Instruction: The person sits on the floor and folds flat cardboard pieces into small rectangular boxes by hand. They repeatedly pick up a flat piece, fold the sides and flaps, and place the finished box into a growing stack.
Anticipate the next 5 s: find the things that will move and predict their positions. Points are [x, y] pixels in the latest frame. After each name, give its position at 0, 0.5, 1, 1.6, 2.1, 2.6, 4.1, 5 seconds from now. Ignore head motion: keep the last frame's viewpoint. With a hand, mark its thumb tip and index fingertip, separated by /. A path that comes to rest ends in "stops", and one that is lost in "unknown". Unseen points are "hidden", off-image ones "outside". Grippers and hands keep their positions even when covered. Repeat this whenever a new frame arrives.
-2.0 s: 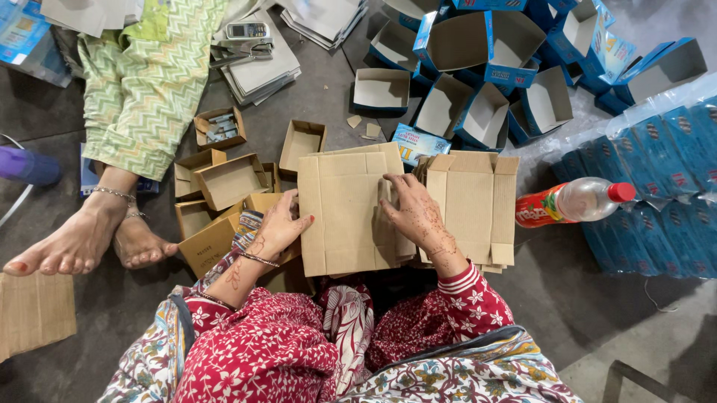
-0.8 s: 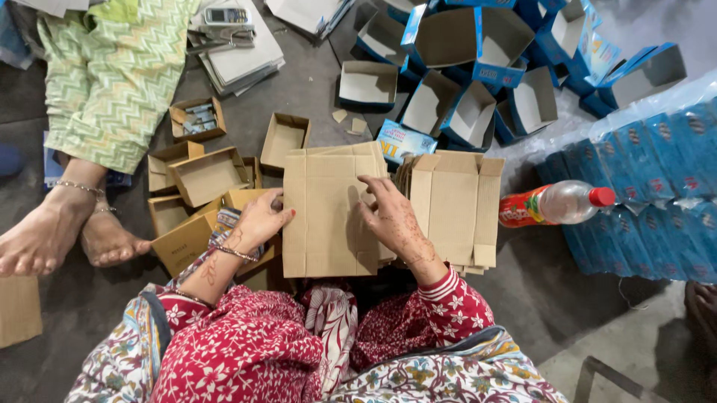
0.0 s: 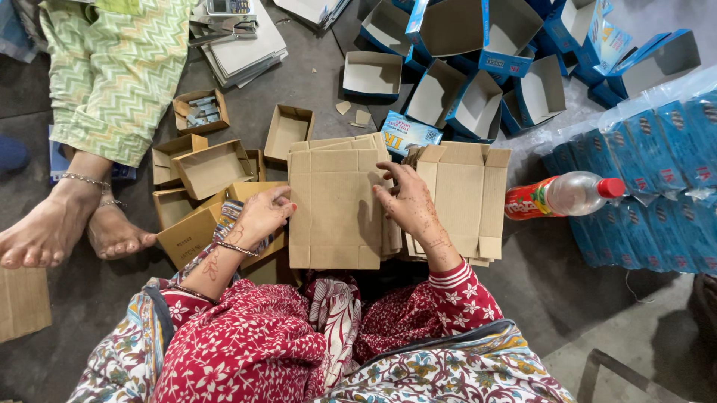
flat brown cardboard box blank: [335, 208] [327, 208] [330, 178] [329, 185] [338, 213] [341, 223] [324, 148] [348, 221]
left hand: [292, 207]/[287, 189] [286, 192]/[286, 181] [287, 173]/[286, 150] [305, 179]/[287, 153] [298, 172]/[303, 159] [297, 177]/[297, 162] [271, 149]/[259, 134] [315, 183]/[312, 175]
right hand: [376, 189]/[379, 165] [402, 170]/[399, 136] [366, 183]/[383, 140] [361, 190]/[382, 149] [388, 198]/[392, 149] [386, 187]/[385, 175] [396, 178]/[388, 153] [396, 189]/[397, 172]

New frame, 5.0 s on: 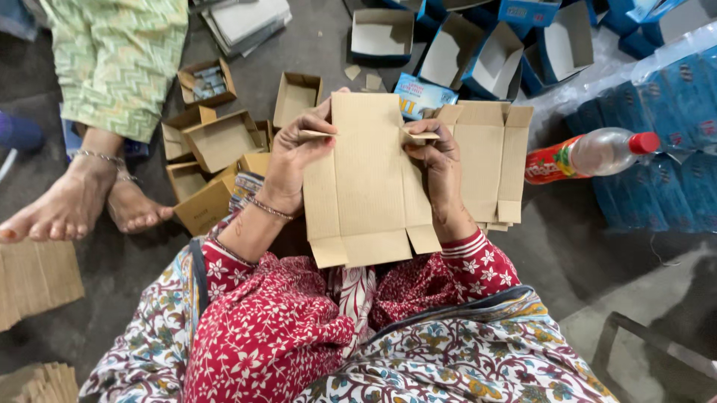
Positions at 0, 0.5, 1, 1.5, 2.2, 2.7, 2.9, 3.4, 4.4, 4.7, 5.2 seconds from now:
flat brown cardboard box blank: [367, 182] [375, 171] [479, 162] [487, 163] stops
flat brown cardboard box blank: hidden hidden [356, 168] [356, 168] [360, 168] [351, 133] [362, 133] [363, 144] [359, 177] [351, 187] [368, 186]
left hand: [331, 147]/[328, 138] [325, 139]/[320, 115] [333, 156]/[336, 134] [321, 172]/[312, 142] [331, 180]/[324, 150] [309, 147]/[288, 111] [316, 143]/[307, 116] [330, 145]/[322, 119] [329, 125]/[329, 121] [328, 127]/[331, 123] [337, 137]/[331, 117]
right hand: [413, 151]/[415, 133] [424, 147]/[432, 95] [523, 146]/[540, 102] [452, 140]/[466, 115] [398, 169]/[404, 129] [401, 144]/[416, 102] [411, 140]/[417, 110] [401, 133]/[403, 115] [418, 158]/[423, 109] [418, 165]/[417, 145] [419, 147]/[426, 134]

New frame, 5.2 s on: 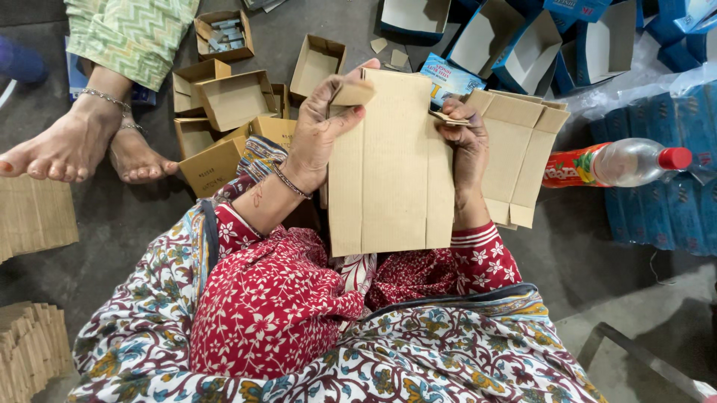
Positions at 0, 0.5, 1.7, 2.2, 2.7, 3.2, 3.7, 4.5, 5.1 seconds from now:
flat brown cardboard box blank: [392, 165] [386, 172] [396, 151] [391, 154] [391, 168] [390, 174] [397, 182] [382, 180] [377, 187]
left hand: [366, 111]/[363, 90] [355, 109]/[356, 80] [359, 120]/[361, 112] [358, 112]/[347, 67] [355, 120]/[345, 115] [348, 105]/[363, 84] [339, 123]/[350, 106] [343, 118]/[351, 108] [354, 150]/[367, 135]
right hand: [444, 132]/[453, 120] [448, 125]/[439, 112] [462, 134]/[473, 86] [455, 137]/[464, 126] [450, 135]/[456, 123] [442, 157]/[447, 126] [446, 139]/[459, 118] [438, 144]/[428, 122] [420, 157]/[396, 143]

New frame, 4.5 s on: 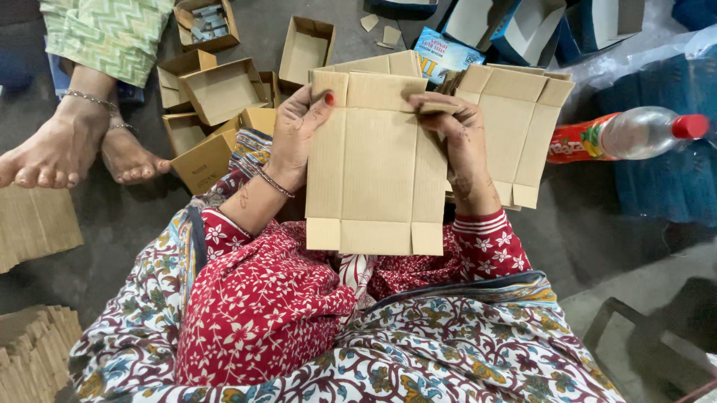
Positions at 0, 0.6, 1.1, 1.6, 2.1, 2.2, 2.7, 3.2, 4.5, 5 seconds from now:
flat brown cardboard box blank: [375, 165] [370, 172] [380, 128] [516, 130] [503, 137] [509, 137] stops
flat brown cardboard box blank: hidden [367, 124] [367, 124] [367, 124] [367, 124] [367, 124] [366, 123] [376, 106] [366, 162] [379, 173]
left hand: [329, 100]/[337, 88] [344, 133]/[355, 117] [328, 112]/[313, 40] [333, 126]/[334, 92] [319, 139]/[317, 106] [319, 140]/[316, 107] [322, 137]/[317, 103] [314, 93]/[317, 67] [344, 108]/[348, 104] [349, 120]/[336, 100]
right hand: [433, 122]/[421, 99] [413, 137]/[387, 123] [432, 126]/[446, 56] [561, 140]/[593, 87] [516, 136]/[572, 94] [486, 121]/[526, 81] [406, 133]/[423, 101] [417, 114]/[430, 85] [437, 154]/[443, 120] [438, 132]/[444, 118]

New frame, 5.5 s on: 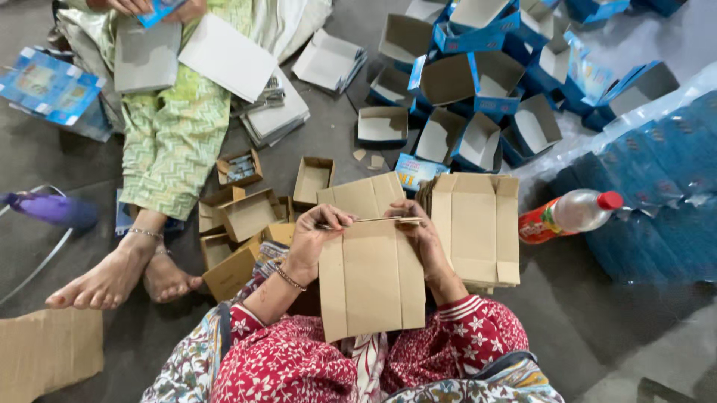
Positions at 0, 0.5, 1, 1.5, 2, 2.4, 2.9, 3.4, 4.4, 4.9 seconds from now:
flat brown cardboard box blank: [372, 274] [393, 180] [360, 205] [376, 260] [373, 261] [382, 261] [411, 255] [433, 240] [467, 227] hidden
left hand: [343, 230]/[337, 223] [362, 243]/[357, 213] [320, 210]/[322, 202] [348, 229]/[350, 223] [353, 217]/[348, 195] [352, 225]/[348, 219] [322, 204]/[333, 165] [395, 233]/[387, 185] [414, 242]/[412, 204] [446, 249]/[412, 209]
right hand: [405, 225]/[397, 211] [429, 211]/[418, 204] [400, 238]/[394, 222] [410, 244]/[411, 205] [405, 234]/[407, 228] [412, 221]/[411, 216] [430, 217]/[428, 209] [468, 208]/[472, 191] [493, 233]/[520, 199] [468, 239]/[513, 198]

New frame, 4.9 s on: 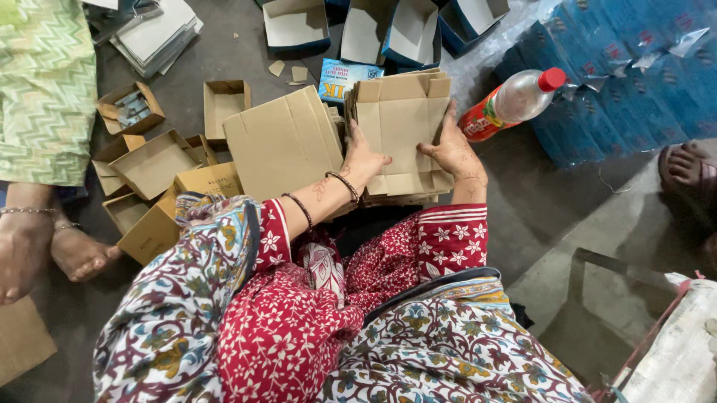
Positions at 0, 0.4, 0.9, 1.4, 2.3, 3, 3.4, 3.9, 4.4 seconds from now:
stack of creased cardboard blanks: [401, 137] [405, 139] [415, 135] [446, 87] [365, 110] [345, 168] [63, 217] [30, 340] outside
left hand: [390, 159]/[348, 118] [390, 153]/[342, 112] [398, 145]/[353, 124] [415, 124]/[365, 68] [321, 142]/[266, 86] [312, 189]/[267, 121] [100, 241]/[84, 216] [75, 347]/[80, 327] outside
right hand: [409, 144]/[456, 85] [410, 143]/[453, 79] [426, 131]/[458, 78] [461, 113]/[493, 66] [364, 135]/[380, 93] [397, 191]/[382, 151] [416, 161]/[401, 144] [406, 159]/[394, 152] [416, 145]/[399, 132]

